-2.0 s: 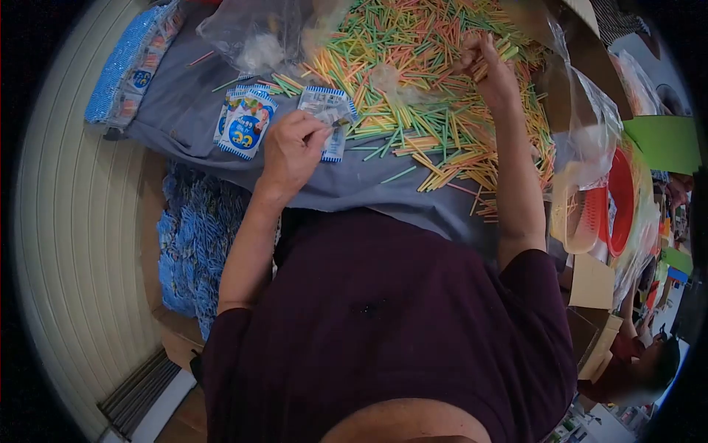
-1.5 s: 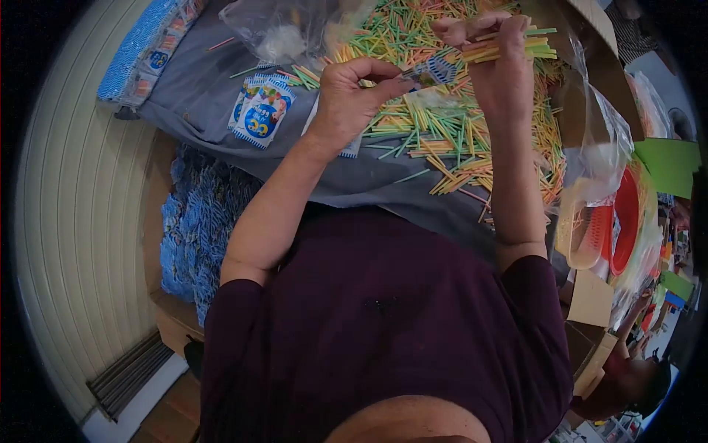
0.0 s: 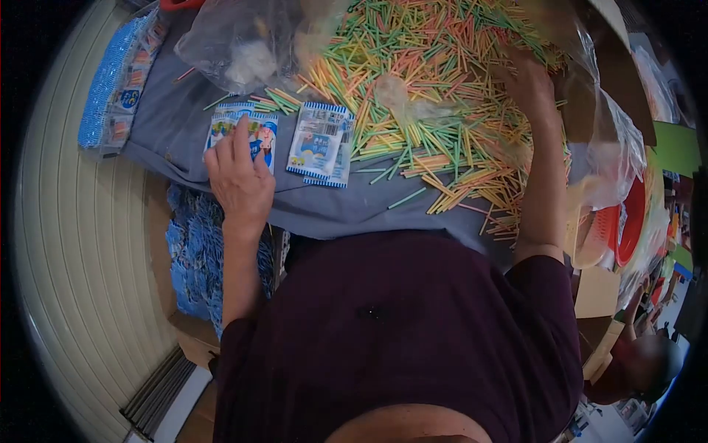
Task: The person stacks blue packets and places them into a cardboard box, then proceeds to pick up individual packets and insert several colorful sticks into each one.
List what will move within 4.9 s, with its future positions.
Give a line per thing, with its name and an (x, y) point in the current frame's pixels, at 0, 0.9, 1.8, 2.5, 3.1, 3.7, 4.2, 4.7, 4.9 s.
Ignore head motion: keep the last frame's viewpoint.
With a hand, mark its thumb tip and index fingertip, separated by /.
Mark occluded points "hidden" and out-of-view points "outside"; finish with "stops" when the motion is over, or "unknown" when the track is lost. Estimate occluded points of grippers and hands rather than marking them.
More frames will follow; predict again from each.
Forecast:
blue and white packet: (317, 138) (323, 129) (321, 138) (320, 135) (432, 72) (466, 44) (461, 85) (427, 40) (362, 56)
bunch of colorful sticks: hidden hidden (498, 38) (495, 40) (542, 49) (512, 23) hidden hidden hidden
left hand: (261, 148)/(248, 122) (322, 150)/(323, 140) (320, 160)/(318, 146) (309, 154)/(303, 147) (414, 88)/(405, 78) (457, 65)/(454, 57) (455, 92)/(459, 61) (425, 46)/(428, 29) (343, 65)/(349, 44)
right hand: (492, 65)/(499, 42) (481, 43)/(489, 26) (488, 49)/(499, 36) (487, 25)/(465, 20) (528, 18)/(498, 29) (508, 14)/outside (518, 4)/outside (469, 43)/(453, 24) (490, 48)/(482, 26)

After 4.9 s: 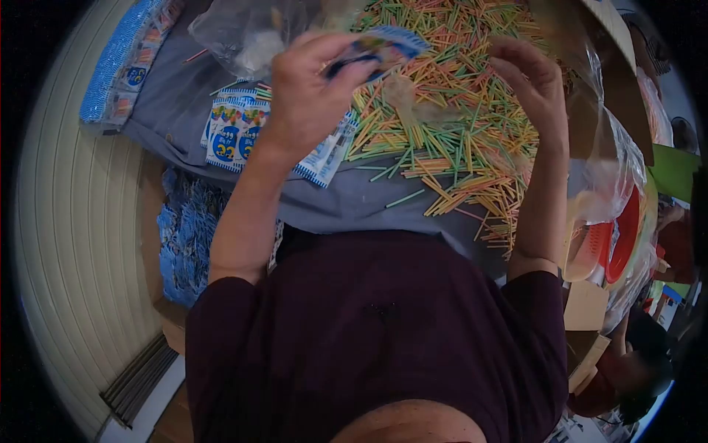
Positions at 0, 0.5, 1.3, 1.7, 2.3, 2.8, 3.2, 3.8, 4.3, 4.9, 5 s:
blue and white packet: (376, 53) (271, 129) (265, 135) stops
blue and white packet: hidden (318, 135) (333, 123) (333, 129) (334, 129) (326, 134) (399, 80) (432, 58) (430, 51) (368, 79) (347, 84)
bunch of colorful sticks: hidden hidden (487, 44) (490, 47) (470, 51) (478, 58) (525, 58) (478, 43) hidden hidden hidden
left hand: (358, 60)/(367, 40) (289, 131)/(281, 104) (333, 148)/(340, 139) (325, 158)/(332, 146) (329, 152)/(335, 143) (322, 157)/(321, 150) (388, 98)/(379, 89) (434, 72)/(434, 62) (427, 55)/(432, 43) (387, 100)/(394, 82) (363, 102)/(365, 80)
right hand: (501, 58)/(495, 37) (454, 78)/(432, 50) (467, 43)/(462, 39) (465, 54)/(460, 48) (459, 55)/(456, 48) (452, 40)/(439, 49) (553, 32)/(513, 50) (450, 27)/(411, 24) (460, 6)/outside (411, 68)/(399, 48) (394, 66)/(385, 38)

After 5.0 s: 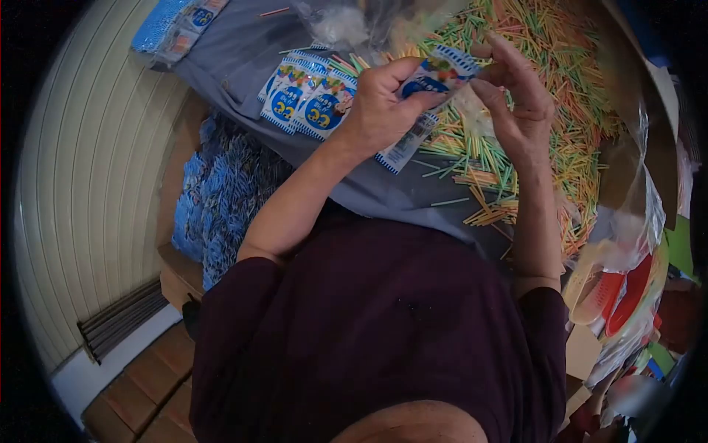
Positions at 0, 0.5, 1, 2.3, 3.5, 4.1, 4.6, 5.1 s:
blue and white packet: (436, 78) (320, 98) (313, 99) stops
blue and white packet: hidden (388, 117) (402, 104) (395, 111) (389, 108) (395, 111) (475, 90) (516, 85)
bunch of colorful sticks: hidden hidden hidden hidden (572, 82) (563, 93) (579, 97) (565, 85)
left hand: (444, 99)/(451, 80) (317, 113)/(316, 82) (418, 141)/(420, 124) (395, 129)/(394, 123) (389, 120)/(387, 107) (387, 128)/(387, 120) (459, 104)/(456, 91) (506, 96)/(504, 88)
right hand: (481, 75)/(482, 48) (515, 99)/(520, 78) (515, 77)/(524, 68) (509, 71)/(499, 54) (537, 64)/(525, 54) (540, 66)/(524, 55) (569, 76)/(538, 54) (543, 65)/(504, 52)

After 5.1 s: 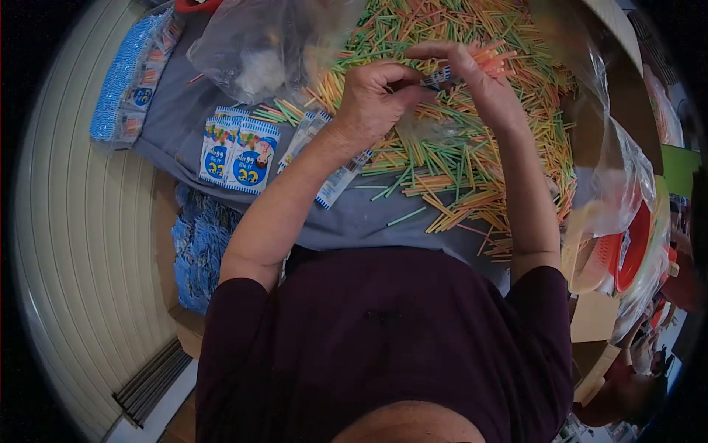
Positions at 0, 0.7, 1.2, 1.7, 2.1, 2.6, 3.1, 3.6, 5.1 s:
blue and white packet: (438, 78) (401, 73) (255, 150) (253, 159) stops
blue and white packet: hidden hidden (316, 150) (324, 144) (339, 152) (353, 168) (344, 144) (363, 132) (369, 134)
bunch of colorful sticks: hidden hidden hidden hidden (461, 54) (460, 56) (461, 78) (480, 57) hidden
left hand: (428, 95)/(424, 87) (392, 82)/(398, 76) (244, 149)/(240, 141) (333, 175)/(334, 168) (333, 173)/(334, 164) (342, 186)/(343, 178) (335, 165)/(338, 158) (346, 144)/(351, 139) (382, 149)/(381, 117)
right hand: (449, 50)/(411, 48) (476, 26)/(461, 4) (419, 106)/(400, 77) (459, 65)/(447, 48) (462, 57)/(456, 36) (429, 57)/(427, 52) (436, 69)/(429, 62) (465, 28)/(448, 29) (366, 84)/(355, 46)

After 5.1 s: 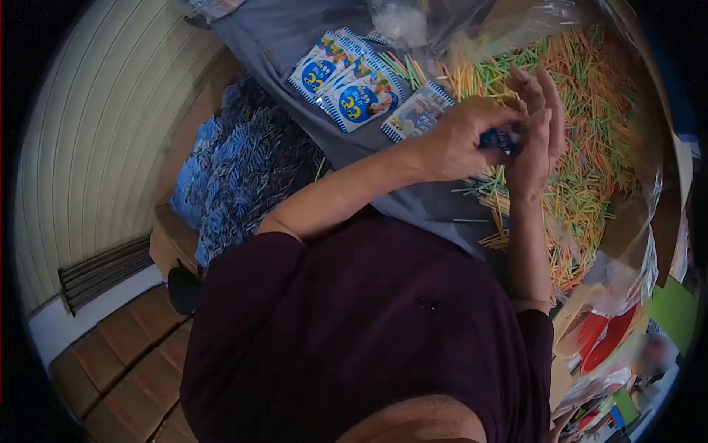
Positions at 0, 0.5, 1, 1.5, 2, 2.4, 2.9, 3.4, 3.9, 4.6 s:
blue and white packet: (498, 137) (416, 127) (384, 91) (371, 98) (371, 98) (371, 98) (371, 98) (371, 98) (371, 98) hidden
blue and white packet: hidden hidden (435, 121) (438, 112) (445, 111) (446, 118) (532, 124) (559, 136) (499, 141) (370, 87)
bunch of colorful sticks: hidden hidden hidden hidden (579, 124) (610, 145) (610, 151) (597, 152) hidden hidden
left hand: (503, 155)/(519, 131) (412, 112)/(425, 88) (395, 94)/(413, 75) (432, 138)/(432, 131) (435, 127)/(445, 116) (428, 130)/(438, 125) (518, 134)/(513, 125) (559, 138)/(561, 131) (497, 132)/(500, 132) (380, 75)/(382, 65)
right hand: (541, 105)/(536, 70) (480, 143)/(483, 110) (591, 147)/(580, 117) (588, 140)/(587, 117) (574, 133)/(583, 119) (599, 122)/(589, 114) (629, 139)/(593, 103) (604, 123)/(564, 86) (569, 121)/(536, 90) (542, 143)/(557, 116)

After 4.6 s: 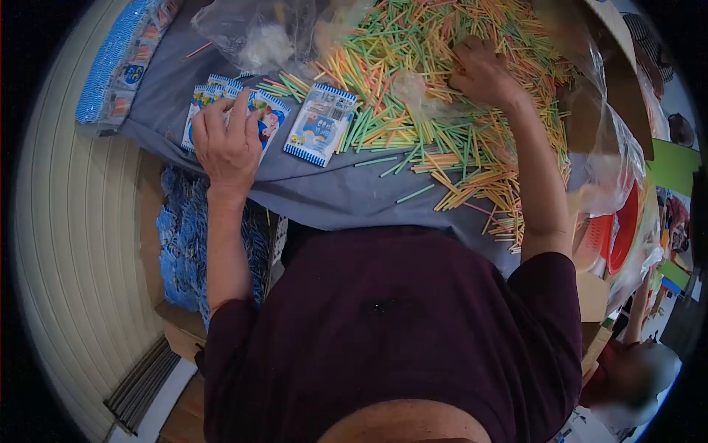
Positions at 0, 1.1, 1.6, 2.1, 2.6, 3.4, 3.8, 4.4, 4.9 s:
blue and white packet: (321, 124) (331, 112) (405, 84) (434, 65) (448, 51) (362, 69) (254, 127) stops
blue and white packet: hidden hidden hidden (314, 112) (314, 112) (314, 112) (314, 112) (331, 109) (335, 107)
bunch of colorful sticks: hidden (507, 48) (519, 25) (483, 30) (465, 32) hidden hidden hidden hidden
left hand: (257, 109)/(252, 100) (322, 125)/(327, 118) (389, 94)/(380, 91) (435, 69)/(429, 64) (438, 58)/(443, 45) (365, 90)/(363, 60) (255, 137)/(244, 110) (334, 143)/(330, 134) (335, 127)/(333, 119)
right hand: (456, 79)/(457, 46) (509, 29)/(486, 32) (528, 10)/(512, 13) (465, 10)/(430, 15) outside (439, 58)/(442, 20) (497, 76)/(486, 50) (483, 57)/(455, 44) (481, 40)/(487, 21)

